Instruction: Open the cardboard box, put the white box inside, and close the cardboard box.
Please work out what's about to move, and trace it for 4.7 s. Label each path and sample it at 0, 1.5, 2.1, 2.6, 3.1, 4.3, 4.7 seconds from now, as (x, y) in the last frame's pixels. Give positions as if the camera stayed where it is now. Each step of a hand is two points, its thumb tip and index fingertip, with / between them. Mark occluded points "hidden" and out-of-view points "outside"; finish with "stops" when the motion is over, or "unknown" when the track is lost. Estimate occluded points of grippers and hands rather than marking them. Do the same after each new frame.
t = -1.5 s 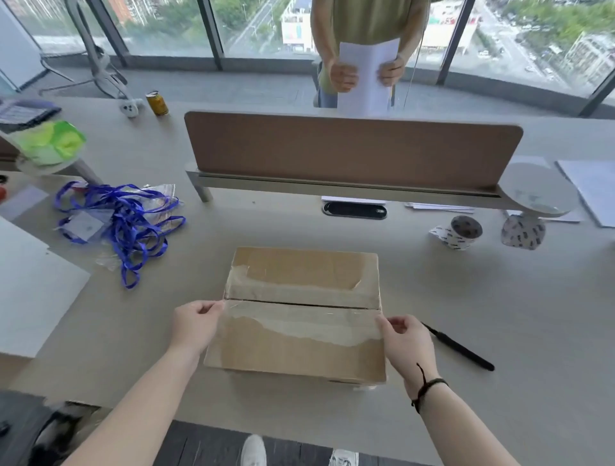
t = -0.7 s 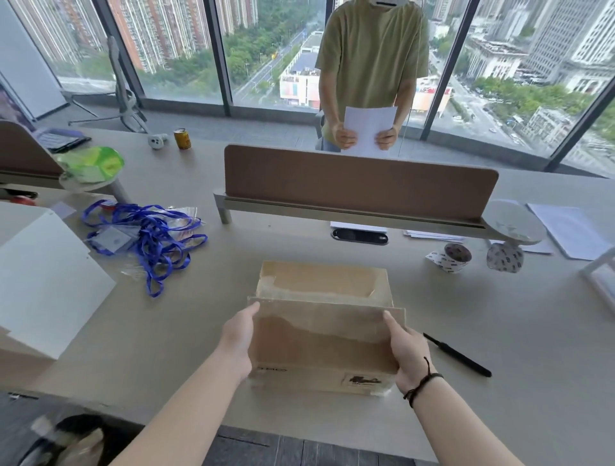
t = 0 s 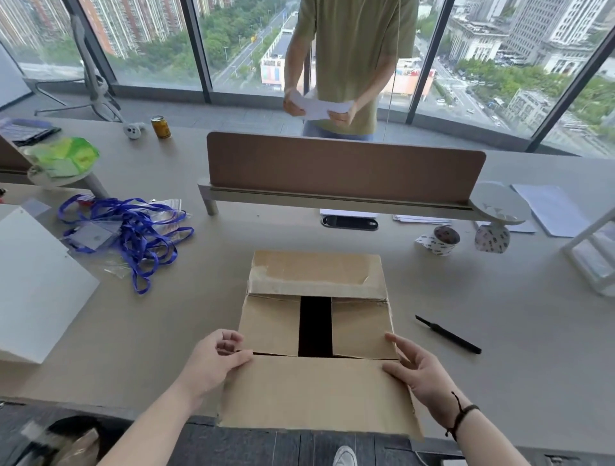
brown cardboard box: (317, 338) (313, 321) (314, 309) (315, 312) (317, 314) (264, 261) (264, 261)
left hand: (251, 359)/(243, 347) (298, 261)/(280, 235) (286, 265)/(296, 254) (247, 297)/(242, 267) (256, 310)/(244, 274) outside outside
right hand: (384, 371)/(382, 342) (344, 267)/(358, 242) (341, 280)/(334, 262) (397, 311)/(407, 279) (372, 308)/(390, 283) (82, 328)/(111, 288) outside/(23, 273)

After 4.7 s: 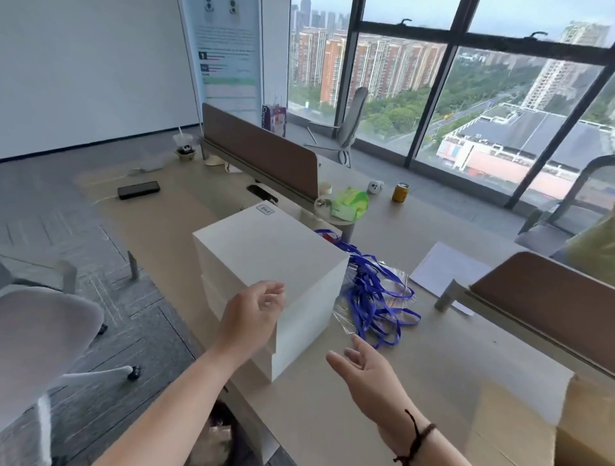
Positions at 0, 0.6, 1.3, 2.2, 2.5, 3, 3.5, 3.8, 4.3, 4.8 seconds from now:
white box labeled H005: (271, 264) (268, 273) (280, 288) (292, 288) (333, 294) (555, 415) outside outside outside outside
left hand: (280, 294)/(283, 284) (269, 262)/(256, 247) (254, 218)/(243, 232) (263, 231)/(263, 242) (311, 235)/(307, 248) (557, 355)/(540, 358) outside outside outside outside
right hand: (326, 354)/(350, 331) (301, 288)/(305, 294) (294, 264)/(298, 276) (322, 277)/(323, 281) (382, 297)/(378, 302) outside outside outside outside outside

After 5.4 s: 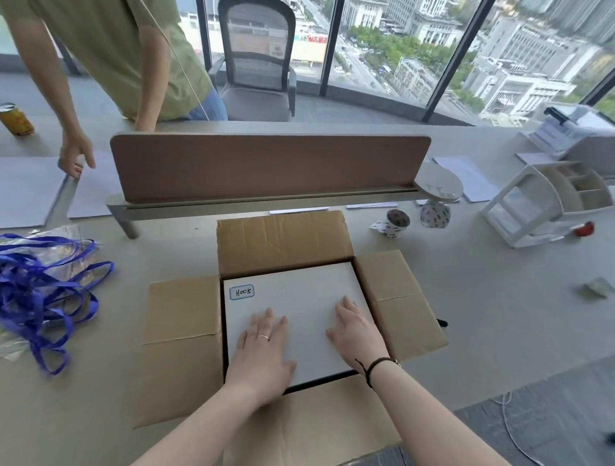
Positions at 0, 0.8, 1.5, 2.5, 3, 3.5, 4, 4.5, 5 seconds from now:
brown cardboard box: (291, 336) (287, 331) (289, 333) (299, 326) (302, 329) (299, 309) (297, 304) (295, 306) (301, 330)
white box labeled H005: (293, 325) (312, 314) (312, 314) (312, 314) (312, 314) (312, 314) (312, 314) (312, 314) hidden
left hand: (289, 354)/(281, 312) (338, 329)/(340, 303) (263, 345)/(242, 314) (265, 344)/(265, 312) (214, 373)/(222, 334) (222, 391)/(236, 350) (235, 351)/(230, 339) (243, 266)/(246, 256) (223, 275)/(228, 275)
right hand: (331, 327)/(335, 311) (418, 270)/(409, 286) (349, 335)/(327, 304) (335, 329)/(324, 300) (397, 338)/(371, 322) (383, 336)/(377, 327) (372, 336)/(374, 318) (363, 244)/(354, 248) (362, 262)/(354, 258)

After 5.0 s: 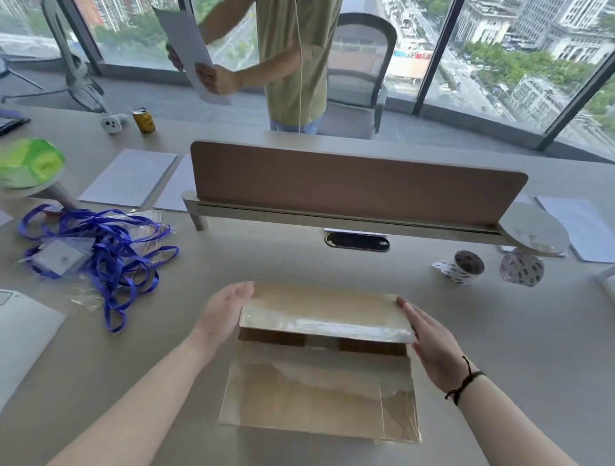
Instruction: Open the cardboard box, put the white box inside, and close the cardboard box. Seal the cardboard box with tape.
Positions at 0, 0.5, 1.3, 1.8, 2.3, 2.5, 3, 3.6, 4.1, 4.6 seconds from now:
brown cardboard box: (324, 360) (322, 356) (301, 336) stops
clear tape roll with printed white core: (522, 268) (522, 268) (522, 268) (522, 268) (525, 271) (521, 282) (528, 286) (575, 273) (542, 289) (426, 336)
left hand: (251, 285)/(258, 286) (260, 329)/(261, 302) (373, 346)/(371, 316) (488, 317)/(484, 300) (498, 292)/(503, 284) (514, 276)/(511, 270) (558, 257)/(550, 264) (613, 241)/(611, 234) (574, 245)/(551, 252) (411, 279)/(408, 279)
right hand: (402, 308)/(395, 300) (383, 343)/(393, 314) (396, 352)/(399, 330) (526, 310)/(522, 304) (545, 261)/(543, 255) (545, 269)/(541, 263) (558, 266)/(544, 265) (611, 246)/(604, 238) (571, 259)/(557, 255) (435, 311)/(421, 303)

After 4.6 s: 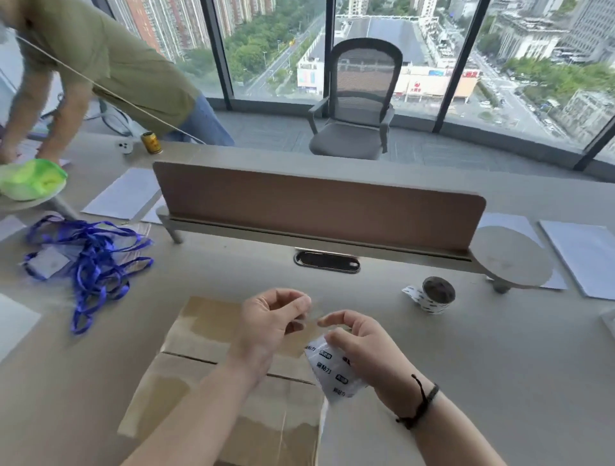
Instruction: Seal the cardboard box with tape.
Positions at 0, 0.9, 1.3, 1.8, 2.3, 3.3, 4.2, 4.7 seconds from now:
clear tape roll with printed white core: (335, 366) (209, 372) (204, 369) (225, 369) (226, 375) (226, 377) (232, 380) (227, 378)
left hand: (309, 304)/(307, 303) (140, 358)/(140, 360) (147, 343)/(146, 350) (142, 343)/(140, 350) (151, 347)/(144, 353) (161, 349)/(148, 356) (151, 369)/(158, 360) (150, 367)/(141, 336)
right hand: (328, 339)/(314, 329) (155, 352)/(172, 332) (157, 345)/(186, 351) (173, 340)/(200, 343) (176, 345)/(195, 342) (182, 343)/(194, 343) (178, 349)/(196, 345) (179, 353)/(197, 345)

